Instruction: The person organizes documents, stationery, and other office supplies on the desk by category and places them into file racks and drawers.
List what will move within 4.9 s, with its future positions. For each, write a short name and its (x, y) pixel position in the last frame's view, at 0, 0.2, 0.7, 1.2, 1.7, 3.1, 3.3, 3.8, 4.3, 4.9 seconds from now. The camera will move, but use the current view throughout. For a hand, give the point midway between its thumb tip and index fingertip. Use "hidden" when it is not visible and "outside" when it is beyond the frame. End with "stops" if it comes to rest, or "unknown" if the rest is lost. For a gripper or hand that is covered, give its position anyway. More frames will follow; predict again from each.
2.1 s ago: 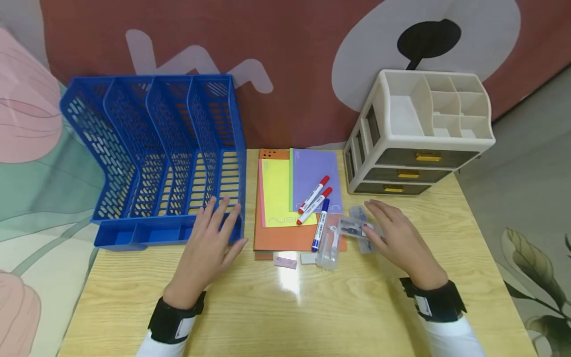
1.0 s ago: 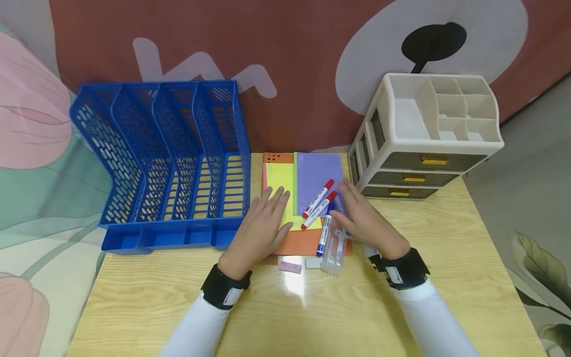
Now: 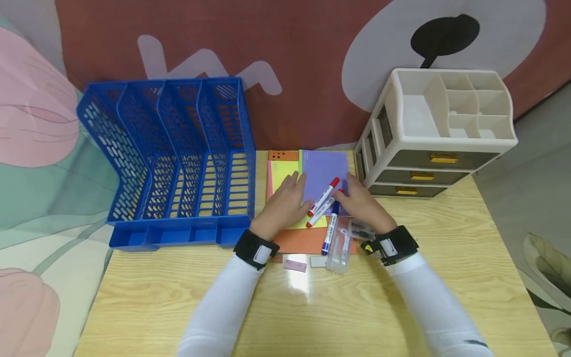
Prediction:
purple notebook: (324, 180) (324, 180) (324, 181) (324, 181) (321, 181) (316, 175) (316, 170) (310, 168) (305, 178) (303, 182)
left hand: (310, 188) (309, 185) (313, 189) (304, 179) (308, 185) (305, 175) (303, 172) (297, 171) (297, 173) (299, 187)
right hand: (342, 181) (343, 181) (348, 181) (351, 180) (350, 181) (349, 170) (347, 168) (340, 171) (333, 179) (319, 182)

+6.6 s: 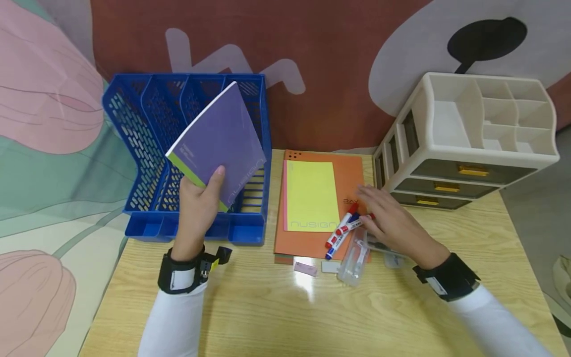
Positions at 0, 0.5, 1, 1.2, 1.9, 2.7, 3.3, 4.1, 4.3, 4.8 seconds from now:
purple notebook: (219, 147) (222, 140) (235, 135) (241, 134) (250, 133) (254, 138) (258, 143) (259, 143) (259, 143) (257, 149)
left hand: (221, 160) (225, 154) (236, 143) (240, 142) (251, 146) (257, 147) (263, 154) (262, 153) (262, 153) (257, 156)
right hand: (360, 208) (367, 210) (372, 212) (371, 217) (382, 227) (383, 229) (384, 231) (380, 230) (377, 229) (370, 222)

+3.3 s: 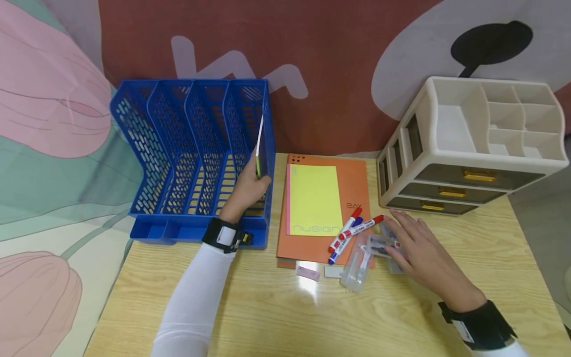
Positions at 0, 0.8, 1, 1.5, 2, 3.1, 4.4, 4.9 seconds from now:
left hand: (266, 157) (265, 157) (265, 156) (259, 160) (261, 184) (297, 194) (295, 188) (289, 185)
right hand: (387, 236) (383, 235) (380, 233) (373, 226) (363, 209) (341, 194) (335, 191) (337, 190)

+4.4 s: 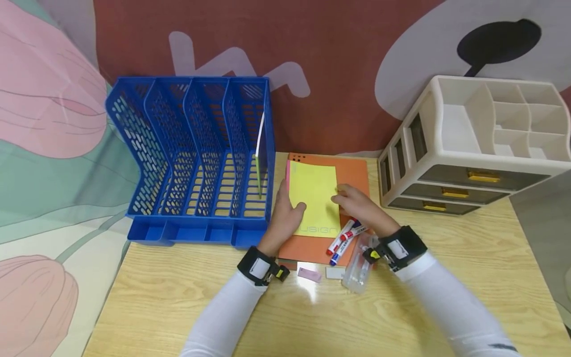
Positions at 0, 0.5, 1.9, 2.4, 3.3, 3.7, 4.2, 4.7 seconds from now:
yellow notebook: (313, 199) (313, 201) (306, 206) (306, 202) (328, 209) (327, 213) (301, 204) (245, 190)
left hand: (296, 188) (290, 185) (299, 183) (303, 195) (311, 218) (318, 224) (289, 214) (245, 198)
right hand: (337, 191) (338, 190) (322, 192) (324, 188) (338, 195) (343, 197) (355, 201) (363, 202)

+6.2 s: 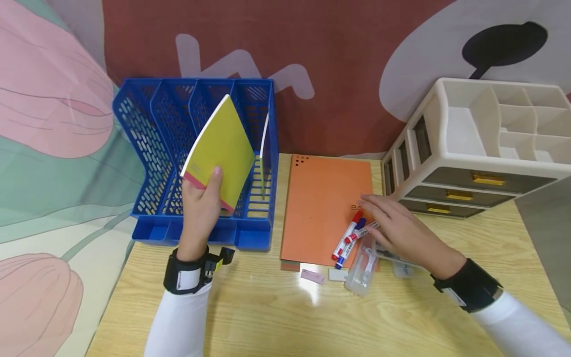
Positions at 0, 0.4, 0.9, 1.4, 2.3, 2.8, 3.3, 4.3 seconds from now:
yellow notebook: (220, 155) (231, 149) (239, 144) (249, 141) (254, 140) (256, 139) (260, 140) (260, 143)
left hand: (219, 162) (229, 158) (241, 149) (250, 144) (259, 150) (260, 153) (258, 143) (264, 149)
right hand: (365, 218) (373, 224) (381, 228) (384, 238) (387, 242) (386, 244) (385, 246) (387, 241)

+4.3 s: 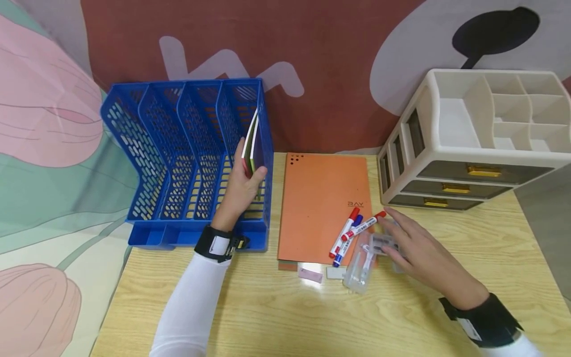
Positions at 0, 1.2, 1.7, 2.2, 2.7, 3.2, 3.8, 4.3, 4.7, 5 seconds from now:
left hand: (255, 150) (280, 195) (303, 203) (306, 197) (300, 196) (296, 192) (295, 189) (296, 187) (306, 190) (308, 190)
right hand: (383, 237) (367, 217) (359, 207) (359, 201) (362, 200) (361, 198) (360, 198) (361, 199) stops

